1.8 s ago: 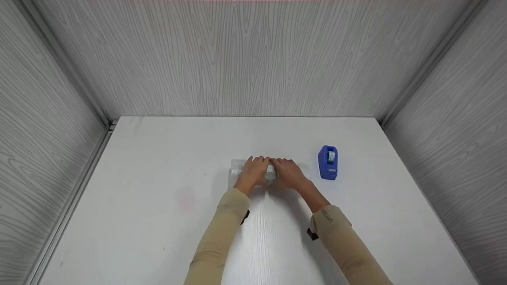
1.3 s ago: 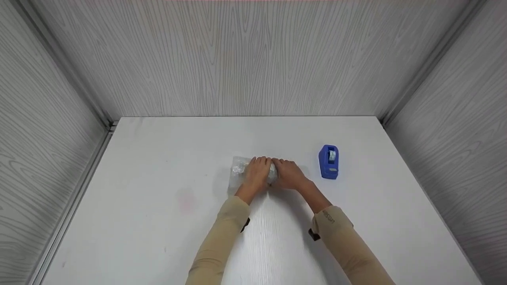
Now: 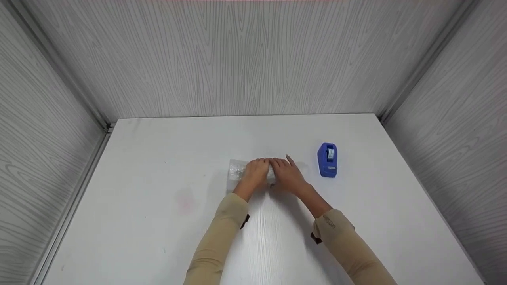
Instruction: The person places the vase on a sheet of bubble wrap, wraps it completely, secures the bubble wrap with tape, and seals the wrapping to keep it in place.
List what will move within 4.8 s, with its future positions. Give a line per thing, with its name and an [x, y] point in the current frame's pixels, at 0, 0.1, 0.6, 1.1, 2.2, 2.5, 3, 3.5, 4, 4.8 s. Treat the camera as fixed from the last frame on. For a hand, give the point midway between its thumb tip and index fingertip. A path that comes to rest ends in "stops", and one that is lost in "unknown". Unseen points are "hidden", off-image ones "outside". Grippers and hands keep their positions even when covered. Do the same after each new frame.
right hand: [267, 169] [267, 169] [268, 167] [267, 172] [277, 176] [279, 169] [271, 168] [273, 164] stops

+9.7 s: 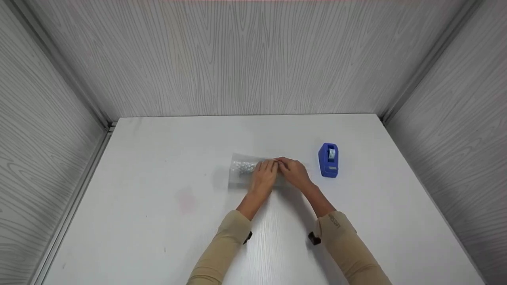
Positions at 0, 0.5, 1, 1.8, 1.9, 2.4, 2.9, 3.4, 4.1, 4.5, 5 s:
right hand: [273, 158] [274, 154] [273, 156] [268, 166] stops

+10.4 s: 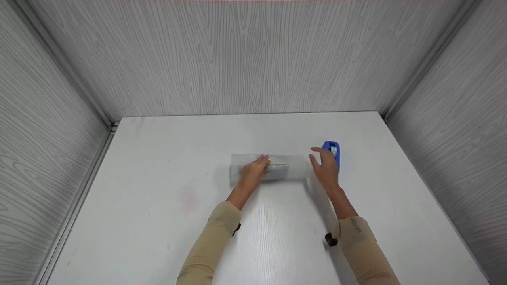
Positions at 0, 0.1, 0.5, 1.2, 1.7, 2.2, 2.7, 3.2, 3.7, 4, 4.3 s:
right hand: [307, 149] [319, 148] [336, 159] [330, 161] [329, 160] [328, 158] [332, 157] [334, 160] [334, 162] stops

